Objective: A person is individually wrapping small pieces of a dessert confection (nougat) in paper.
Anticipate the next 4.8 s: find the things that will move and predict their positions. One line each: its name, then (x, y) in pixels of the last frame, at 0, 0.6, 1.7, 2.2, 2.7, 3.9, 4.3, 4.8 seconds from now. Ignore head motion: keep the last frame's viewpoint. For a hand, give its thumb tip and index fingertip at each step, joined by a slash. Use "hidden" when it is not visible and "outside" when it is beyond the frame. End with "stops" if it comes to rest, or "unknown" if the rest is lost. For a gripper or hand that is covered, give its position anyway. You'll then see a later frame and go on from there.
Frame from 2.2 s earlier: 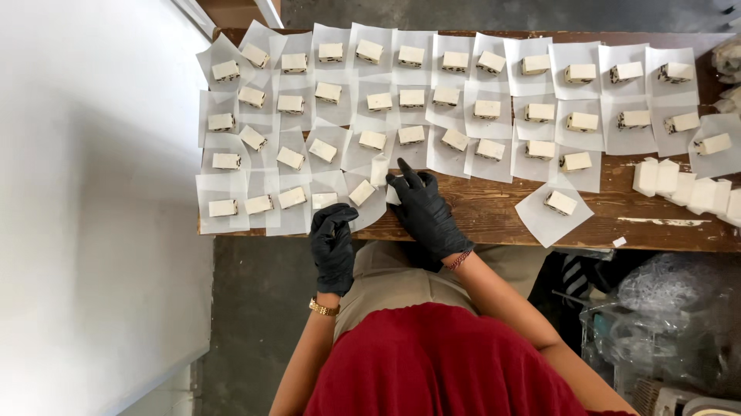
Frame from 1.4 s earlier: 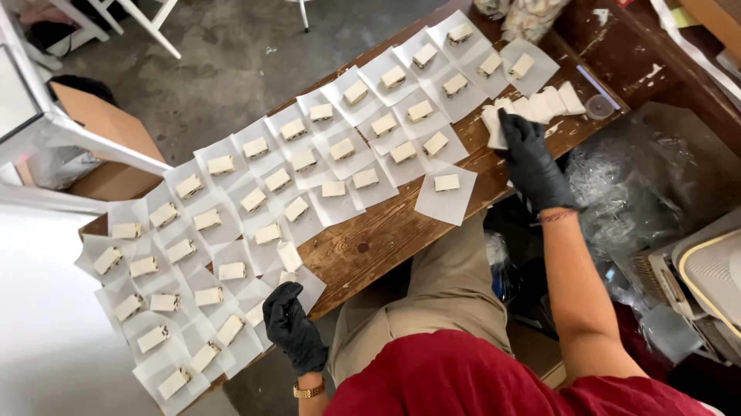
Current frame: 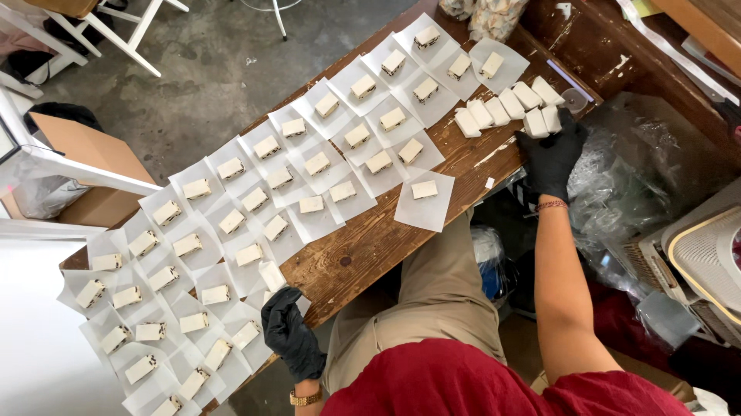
paper-wrapped nougat piece: (272, 275) (272, 275) (527, 146) (513, 131) stops
nougat piece: (425, 190) (425, 190) (425, 190) (425, 190) (425, 190) (324, 265) (321, 268) (315, 267)
white wrapping paper square: (424, 201) (424, 201) (424, 201) (424, 201) (422, 201) (335, 267) (336, 268) (326, 268)
left hand: (290, 303)/(294, 294) (340, 217)/(346, 211) (275, 313)/(279, 299) (343, 264)/(352, 251) (405, 218)/(408, 210) (337, 269)/(314, 251) (333, 271)/(305, 251) (335, 294)/(298, 271)
right hand: (518, 131)/(559, 108) (468, 153)/(487, 131) (527, 159)/(524, 130) (486, 183)/(476, 165) (441, 229)/(434, 223) (361, 271)/(351, 272) (364, 262)/(351, 259) (330, 292)/(318, 271)

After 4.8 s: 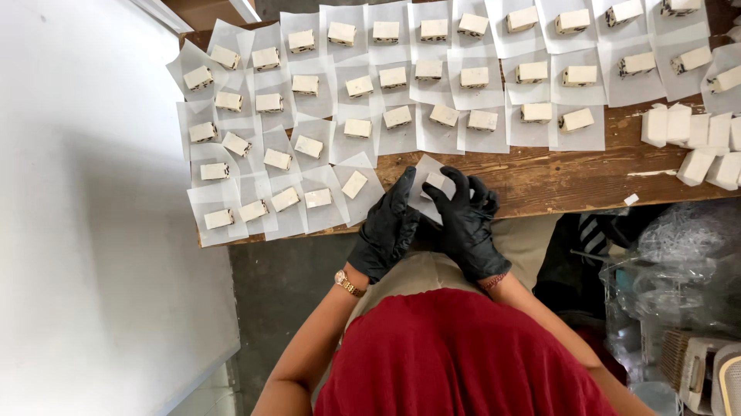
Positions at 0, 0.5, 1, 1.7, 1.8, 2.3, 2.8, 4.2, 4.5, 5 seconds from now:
nougat piece: (434, 181) (427, 186) (451, 207) (458, 195) (456, 196) (441, 189) (437, 189) (445, 191) (452, 196) (453, 216)
white wrapping paper square: (431, 188) (433, 188) (445, 196) (445, 190) (444, 186) (441, 185) (438, 185) (438, 187) (439, 192) (437, 194)
left hand: (435, 217)/(415, 175) (384, 205)/(375, 179) (454, 227)/(450, 183) (450, 206)/(450, 188) (448, 208)/(447, 185) (449, 190)/(431, 152) (445, 191)/(424, 155) (441, 191)/(410, 144) (421, 229)/(412, 246) (427, 220)/(438, 223)
right hand: (421, 213)/(424, 187) (409, 230)/(404, 206) (471, 221)/(466, 219) (466, 212)/(465, 207) (467, 201)/(464, 196) (456, 181)/(471, 160) (459, 174)/(472, 159) (435, 205)/(436, 185) (434, 213)/(433, 191) (417, 212)/(435, 193)

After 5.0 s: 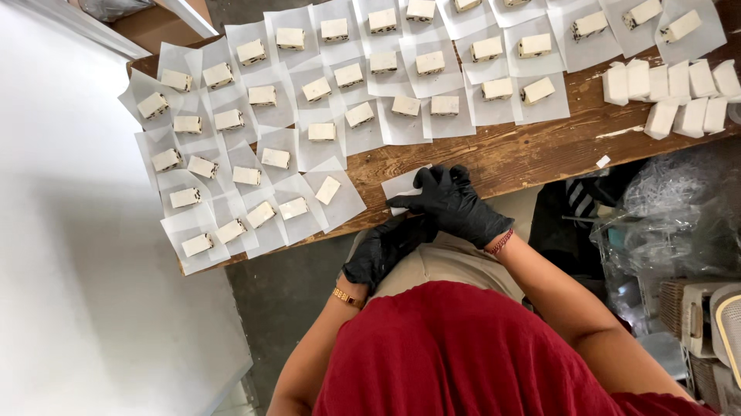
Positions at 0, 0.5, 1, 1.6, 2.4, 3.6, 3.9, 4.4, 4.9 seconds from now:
nougat piece: (420, 209) (425, 227) (433, 179) (434, 177) (425, 186) (422, 193) (422, 217) (415, 230) (405, 202)
white wrapping paper square: (404, 187) (416, 225) (433, 179) (434, 177) (425, 186) (422, 193) (422, 217) (415, 230) (405, 199)
left hand: (402, 213)/(414, 214) (417, 223)/(416, 214) (427, 170)/(427, 173) (420, 189)/(419, 175) (420, 187)/(421, 176) (417, 198)/(412, 181) (426, 205)/(427, 199) (425, 214)/(419, 204) (420, 205)/(409, 187)
right hand: (387, 208)/(404, 185) (424, 240)/(416, 212) (414, 189)/(420, 160) (431, 191)/(428, 178) (428, 185)/(425, 163) (426, 217)/(428, 186) (421, 207)/(431, 196) (422, 215)/(463, 156) (411, 178)/(423, 161)

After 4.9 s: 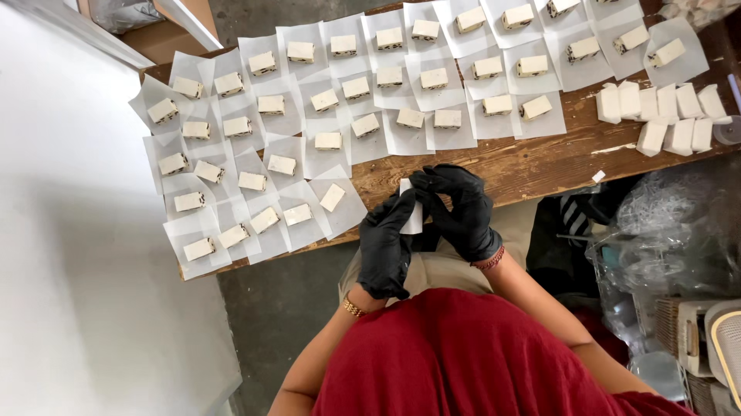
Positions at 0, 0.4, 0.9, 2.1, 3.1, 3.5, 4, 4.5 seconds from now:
nougat piece: (411, 210) (420, 186) (421, 198) (422, 195) (417, 203) (410, 205) (418, 202) (417, 221)
white wrapping paper square: (411, 208) (420, 183) (421, 198) (424, 195) (417, 203) (410, 205) (418, 202) (417, 221)
left hand: (425, 215)/(414, 197) (443, 203)/(418, 176) (417, 190)/(414, 188) (415, 187)/(417, 180) (426, 208)/(418, 184) (422, 207)/(411, 187) (421, 205)/(408, 192) (433, 232)/(422, 209)
right hand: (419, 186)/(431, 170) (416, 170)/(442, 132) (405, 191)/(391, 159) (426, 207)/(435, 197) (426, 185)/(436, 161) (419, 190)/(421, 188) (422, 192)/(420, 185) (421, 199)/(422, 193)

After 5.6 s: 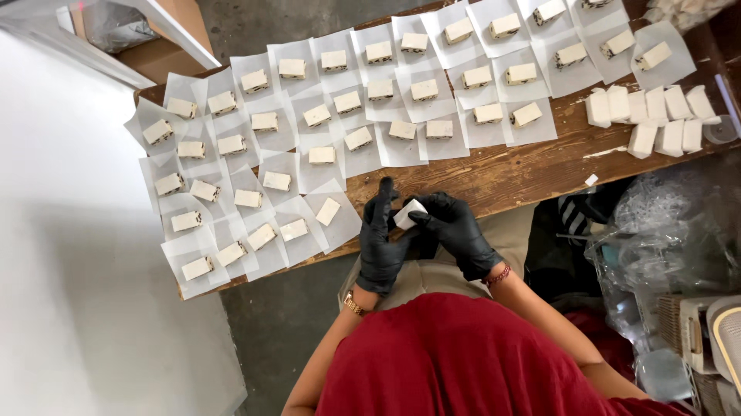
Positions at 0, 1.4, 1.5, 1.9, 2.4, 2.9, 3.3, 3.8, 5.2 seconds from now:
nougat piece: (410, 214) (622, 136) stops
white wrapping paper square: (410, 214) (622, 136) stops
nougat piece: (402, 129) (402, 129) (402, 129) (402, 129) (402, 129) (402, 125) (406, 175) (402, 192) hidden
white wrapping paper square: (401, 143) (401, 143) (401, 143) (394, 144) (386, 178) (381, 184) (385, 203) (375, 226) (375, 226)
white wrapping paper square: (383, 103) (383, 103) (383, 103) (383, 103) (383, 103) (383, 103) (383, 103) (366, 157) (379, 193)
left hand: (430, 215)/(390, 181) (388, 221)/(396, 209) (385, 224)/(391, 213) (373, 225)/(377, 213) (378, 208)/(379, 187) (405, 215)/(403, 196) (407, 211)/(398, 195) (371, 166)/(326, 155) (361, 199)/(344, 190)
right hand: (409, 210)/(412, 201) (418, 183)/(419, 167) (401, 184)/(401, 167) (399, 173)/(394, 162) (400, 225)/(401, 204) (399, 138)/(406, 114) (407, 184)/(402, 163) (408, 200)/(398, 177) (402, 194)/(397, 187)

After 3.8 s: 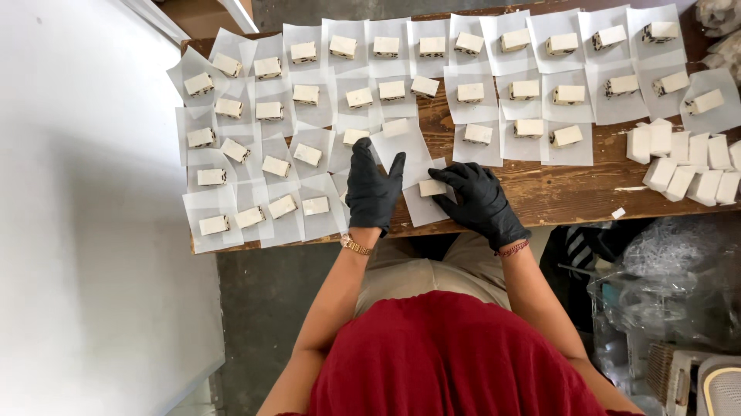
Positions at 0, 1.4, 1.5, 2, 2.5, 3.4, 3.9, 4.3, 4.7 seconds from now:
white wrapping paper square: (428, 199) (428, 199) (428, 199) (428, 199) (428, 199) (428, 199) (423, 184) (422, 185) (436, 188)
nougat piece: (425, 87) (425, 87) (425, 87) (423, 90) (447, 55) (435, 89) stops
white wrapping paper square: (401, 147) (408, 184) (404, 175) (414, 128) (432, 90) stops
left hand: (406, 155)/(363, 136) (390, 186)/(375, 174) (384, 177)/(370, 164) (398, 120)/(402, 113) (413, 97)/(421, 75) (413, 169)/(418, 143) (413, 210)/(405, 172) (433, 203)/(427, 169) (431, 199)/(430, 174)
right hand: (437, 195)/(432, 171) (432, 188)/(429, 180) (435, 196)/(433, 187) (418, 99)/(419, 63) (446, 65)/(452, 48) (457, 90)/(447, 79) (425, 199)/(418, 185) (433, 199)/(432, 189) (455, 227)/(449, 192)

